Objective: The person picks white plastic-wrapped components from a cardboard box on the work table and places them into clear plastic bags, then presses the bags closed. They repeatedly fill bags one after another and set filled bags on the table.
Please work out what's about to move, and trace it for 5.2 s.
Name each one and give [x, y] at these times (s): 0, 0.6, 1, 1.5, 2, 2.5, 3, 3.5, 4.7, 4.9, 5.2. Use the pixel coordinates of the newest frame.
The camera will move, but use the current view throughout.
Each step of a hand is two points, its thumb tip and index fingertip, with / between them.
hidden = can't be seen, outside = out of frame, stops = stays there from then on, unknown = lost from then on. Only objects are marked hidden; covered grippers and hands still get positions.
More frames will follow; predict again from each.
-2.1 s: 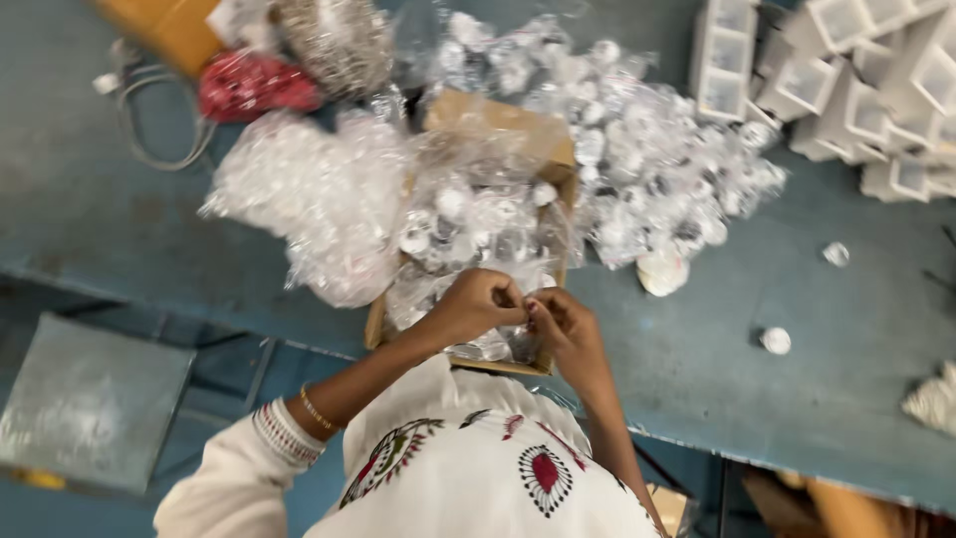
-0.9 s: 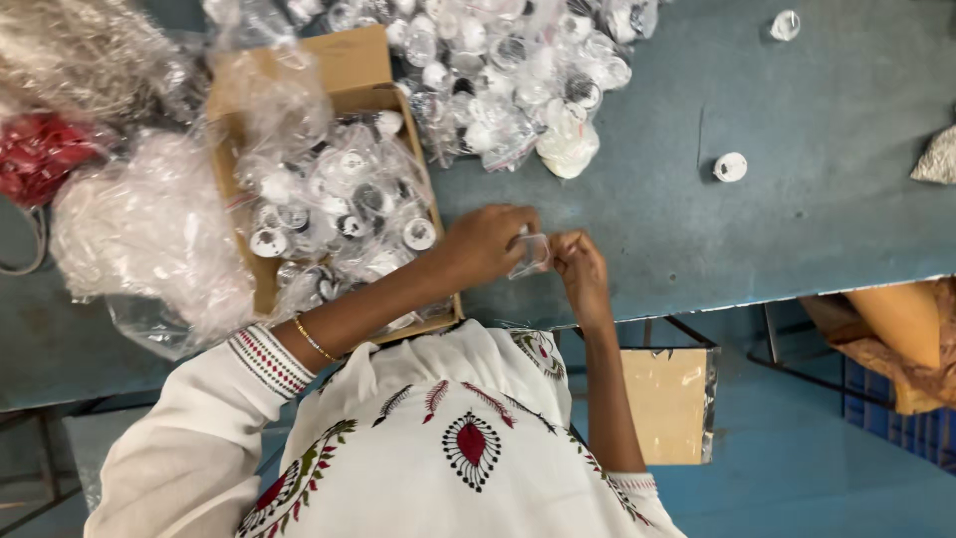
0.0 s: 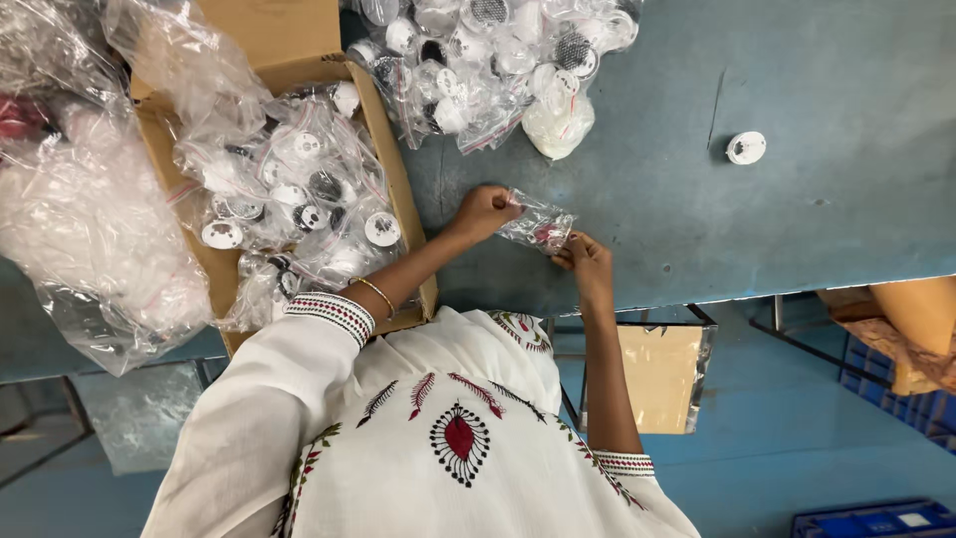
small clear zip bag: [535, 223] [538, 226] [546, 229] [554, 230] [564, 225] [592, 222] [504, 216] [497, 196] stops
small bunch of red wires: [547, 236] [531, 219] [534, 221] [534, 212] [531, 206] [538, 199] [538, 199] [549, 203] [521, 223] hidden hidden
small bunch of silver wires: hidden hidden hidden hidden hidden hidden [546, 192] [551, 195] [540, 218] [536, 220] [531, 218]
left hand: [526, 202]/[517, 209] [515, 206]/[516, 198] [517, 209]/[518, 201] [518, 206]/[518, 202] [515, 205]/[515, 202] [545, 187]/[538, 205] [514, 211]/[495, 218] [509, 203]/[500, 199] [527, 206]/[520, 207] [525, 210]/[526, 210] [525, 211]/[507, 200]
right hand: [572, 234]/[557, 234] [569, 233]/[568, 249] [571, 238]/[571, 249] [580, 239]/[584, 247] [585, 241]/[596, 248] [633, 226]/[642, 230] [561, 195]/[572, 187] [566, 197]/[573, 196] [568, 222]/[559, 206] [568, 219]/[557, 209] [542, 225]/[533, 213]

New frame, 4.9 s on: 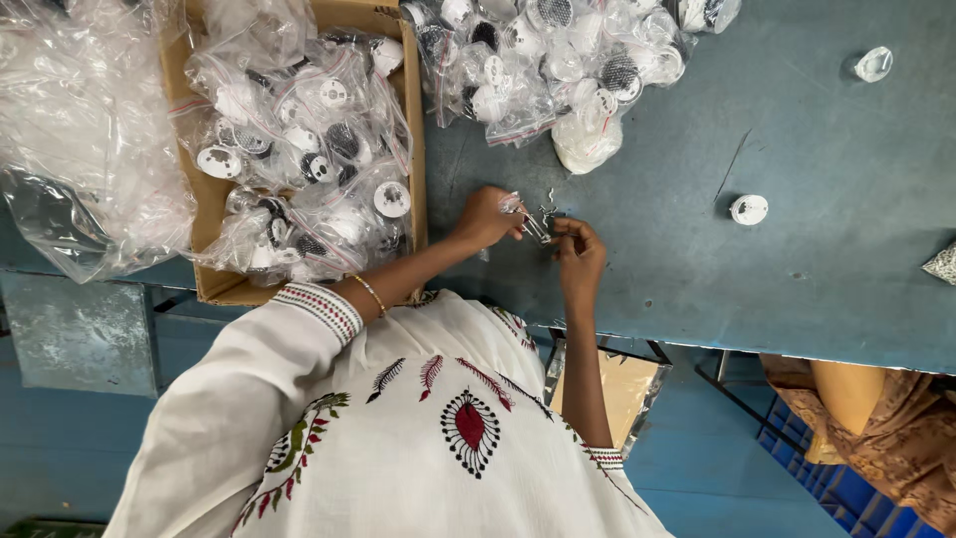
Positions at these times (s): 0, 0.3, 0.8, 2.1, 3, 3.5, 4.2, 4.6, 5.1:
small clear zip bag: [509, 202] [509, 202] [510, 231] [357, 200] [252, 183] [241, 211] [220, 193] outside outside
small bunch of red wires: hidden hidden hidden [499, 229] [439, 201] [322, 216] hidden hidden hidden
small bunch of silver wires: [535, 227] [533, 224] [533, 240] [401, 228] [265, 173] [260, 229] [259, 212] outside outside
left hand: [527, 216]/[527, 216] [530, 217]/[515, 201] [528, 243]/[545, 228] [379, 205]/[398, 197] [268, 184]/[295, 189] [251, 218]/[285, 209] [229, 197]/[257, 172] outside outside
right hand: [564, 233]/[556, 221] [541, 233]/[534, 220] [537, 242]/[531, 223] [494, 232]/[500, 214] [474, 177]/[462, 180] [347, 220]/[330, 196] [293, 204]/[286, 197] outside outside

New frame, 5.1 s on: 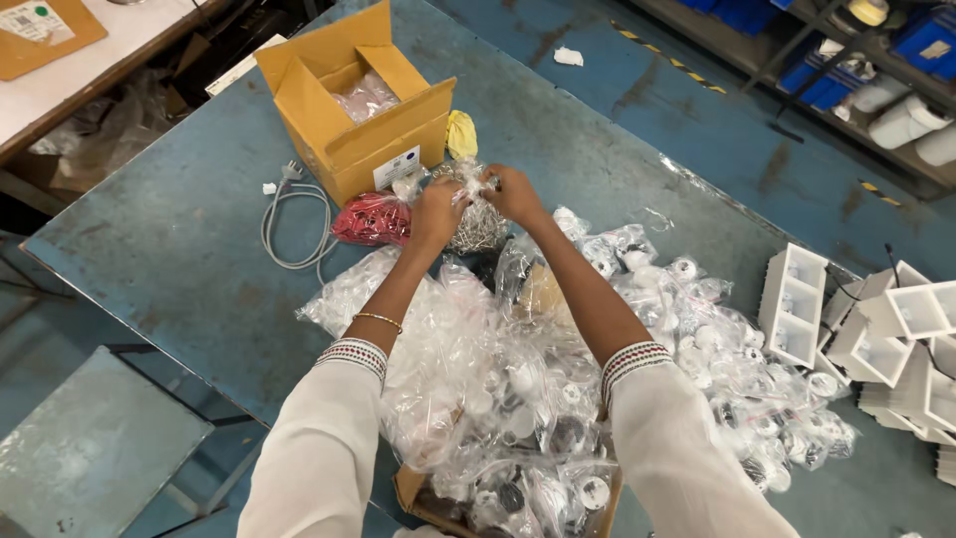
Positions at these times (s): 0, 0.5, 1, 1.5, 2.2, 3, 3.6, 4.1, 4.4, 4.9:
small clear zip bag: [457, 196] [440, 203] [464, 188] [459, 198] [423, 208] [427, 239] [434, 243] [435, 236] [400, 202] [413, 211]
small bunch of silver wires: [493, 182] [507, 175] [503, 179] [499, 184] [555, 172] hidden hidden hidden hidden hidden
left hand: [476, 191]/[470, 179] [453, 200]/[449, 192] [481, 186]/[478, 175] [479, 199]/[479, 189] [446, 211]/[455, 200] [432, 245]/[457, 234] [441, 249]/[462, 239] [460, 245]/[446, 230] [420, 199]/[417, 197] [427, 211]/[420, 202]
right hand: [474, 189]/[477, 173] [487, 176]/[486, 173] [484, 172]/[487, 172] [486, 185]/[481, 179] [534, 164]/[530, 169] [467, 196]/[478, 193] [444, 193]/[465, 188] [497, 197]/[477, 188] [527, 179]/[527, 173] [508, 174]/[535, 184]

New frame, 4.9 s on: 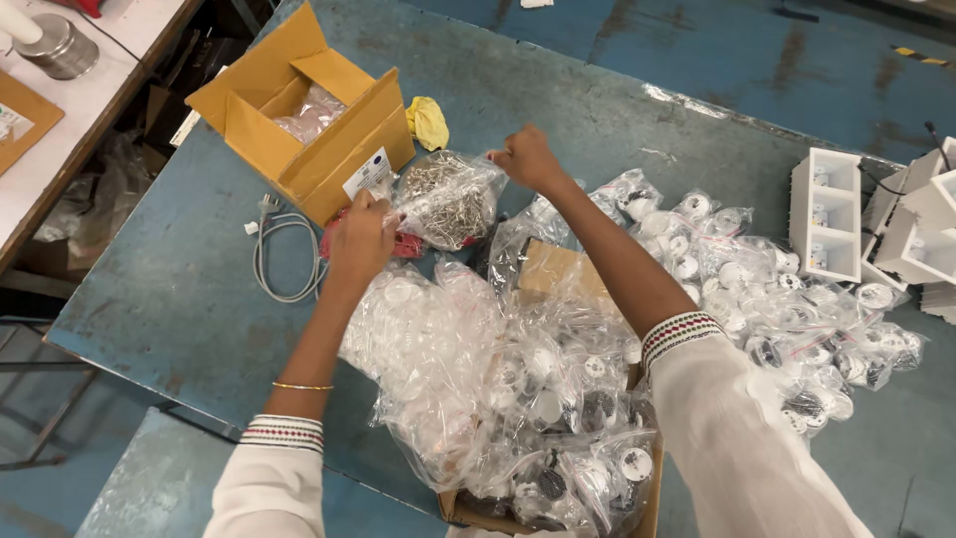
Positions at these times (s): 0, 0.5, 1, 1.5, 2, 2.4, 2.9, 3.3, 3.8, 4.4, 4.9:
small clear zip bag: [388, 218] [416, 201] hidden hidden hidden hidden hidden hidden [435, 197] hidden hidden
large clear bag of silver wires: [450, 200] [455, 201] [450, 210] [456, 211] [456, 213] [453, 211] [445, 221] [446, 207] [450, 215] [431, 194] [414, 201]
left hand: [402, 215]/[393, 207] [411, 137]/[419, 151] [449, 176]/[463, 158] [456, 147]/[465, 157] [443, 145]/[462, 122] [453, 151]/[459, 120] [448, 176]/[458, 160] [444, 199]/[456, 194] [442, 182]/[438, 178] [453, 212]/[443, 218] [447, 251]/[444, 256]
right hand: [479, 153]/[511, 156] [495, 166]/[487, 164] [450, 173]/[446, 167] [454, 169]/[444, 168] [447, 160]/[448, 166] [453, 156]/[452, 141] [436, 175]/[442, 166] [428, 154]/[425, 173] [425, 165]/[428, 182] [448, 161]/[452, 165] [641, 327]/[631, 315]

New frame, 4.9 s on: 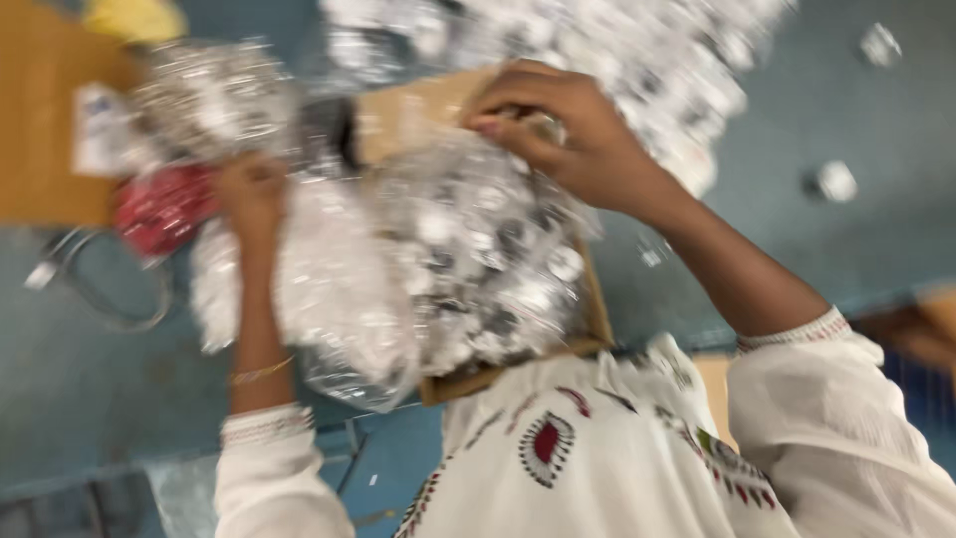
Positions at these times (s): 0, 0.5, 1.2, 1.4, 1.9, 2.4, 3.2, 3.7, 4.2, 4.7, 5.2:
small clear zip bag: hidden [229, 367] [463, 339] [461, 348] [424, 340] [435, 321] hidden hidden hidden hidden hidden
small metal clips: [651, 250] [651, 250] [694, 229] [702, 244] [689, 253] [730, 276] [743, 257] [731, 253] [708, 250] [707, 246] [694, 247]
left hand: [279, 157]/[279, 164] [237, 359]/[239, 375] [450, 316]/[461, 357] [447, 325]/[457, 352] [411, 327]/[425, 351] [423, 308]/[438, 325] [580, 282]/[581, 270] [633, 300]/[631, 315] [592, 295]/[593, 301] [583, 280]/[585, 284] [583, 276]/[584, 281]
right hand: [494, 129]/[479, 121] [658, 268]/[666, 257] [675, 229]/[687, 221] [696, 219]/[694, 220] [674, 253]/[678, 251] [722, 253]/[715, 246] [750, 231]/[735, 221] [728, 243]/[720, 229] [698, 243]/[700, 238] [715, 231]/[711, 229] [687, 239]/[693, 238]

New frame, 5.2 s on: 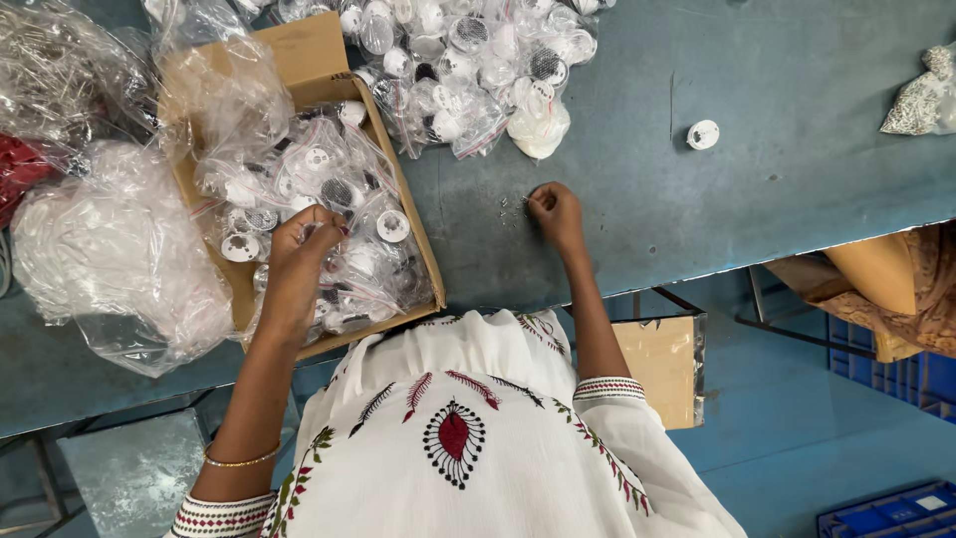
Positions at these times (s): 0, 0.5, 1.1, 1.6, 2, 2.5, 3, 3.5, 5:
small metal clips: [524, 202] [516, 201] [513, 199] [524, 180] [526, 179] [527, 181] [527, 177] [511, 193] [498, 163]
left hand: [339, 228]/[342, 233] [338, 224]/[341, 231] [332, 224]/[335, 226] [322, 221]/[323, 227] [322, 220]/[327, 222] [320, 218]/[324, 221] [312, 219]/[312, 225] [312, 219]/[310, 228] [339, 204]/[343, 218]
right hand: [527, 195]/[532, 194] [516, 190]/[521, 188] [512, 191]/[518, 179] [526, 170]/[524, 167] [524, 175]/[530, 165] [523, 174]/[529, 167] [526, 167]/[527, 168] [506, 180]/[508, 181] [492, 152]/[499, 142]

